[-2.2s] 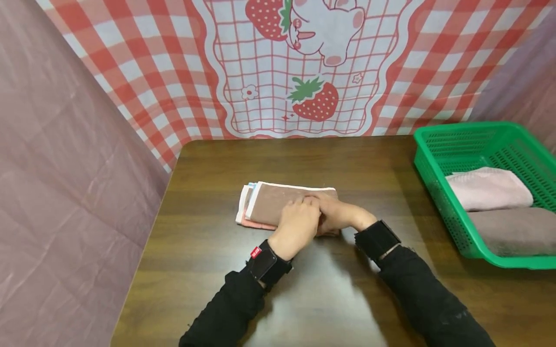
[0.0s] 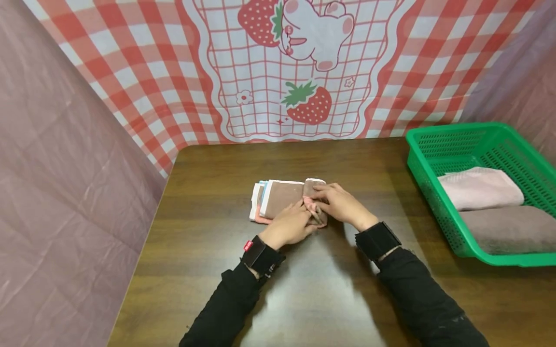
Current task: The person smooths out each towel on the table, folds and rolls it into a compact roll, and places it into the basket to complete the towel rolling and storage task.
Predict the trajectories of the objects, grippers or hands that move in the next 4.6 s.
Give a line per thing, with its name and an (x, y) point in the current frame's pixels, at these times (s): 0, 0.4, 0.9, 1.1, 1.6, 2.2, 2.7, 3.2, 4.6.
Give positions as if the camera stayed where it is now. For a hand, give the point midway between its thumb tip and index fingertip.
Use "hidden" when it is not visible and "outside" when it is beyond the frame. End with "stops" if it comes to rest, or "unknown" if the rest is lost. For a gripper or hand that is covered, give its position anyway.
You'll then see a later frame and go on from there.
brown towel with white and pink trim: (291, 201) (291, 202) (292, 202) (292, 202) (300, 201) (289, 200) (287, 200) (292, 201) (277, 200)
left hand: (321, 215) (316, 206) (313, 209) (313, 207) (320, 207) (303, 202) (296, 205) (296, 209) (281, 206)
right hand: (315, 199) (317, 198) (325, 203) (327, 198) (329, 193) (304, 189) (291, 195) (309, 192) (283, 196)

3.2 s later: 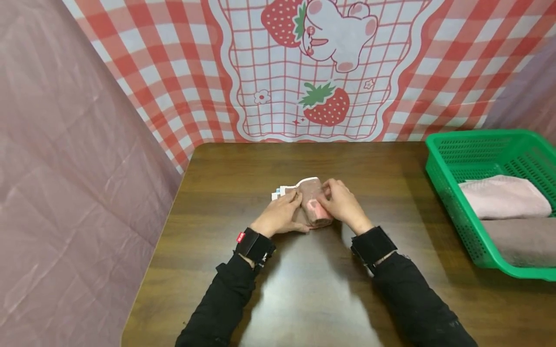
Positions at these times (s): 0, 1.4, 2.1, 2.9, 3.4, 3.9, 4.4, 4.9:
brown towel with white and pink trim: (307, 201) (292, 200) (291, 213) (296, 211) (300, 211) (306, 211) (340, 185) (415, 170)
left hand: (311, 210) (296, 206) (297, 210) (301, 208) (304, 210) (308, 211) (339, 189) (409, 175)
right hand: (324, 194) (297, 197) (293, 211) (306, 208) (311, 209) (315, 209) (348, 184) (420, 172)

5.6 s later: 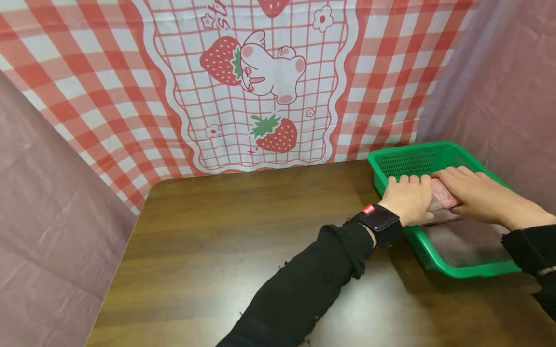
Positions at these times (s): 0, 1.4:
brown towel with white and pink trim: (440, 194) (456, 207)
left hand: (431, 202) (457, 210)
right hand: (440, 193) (465, 211)

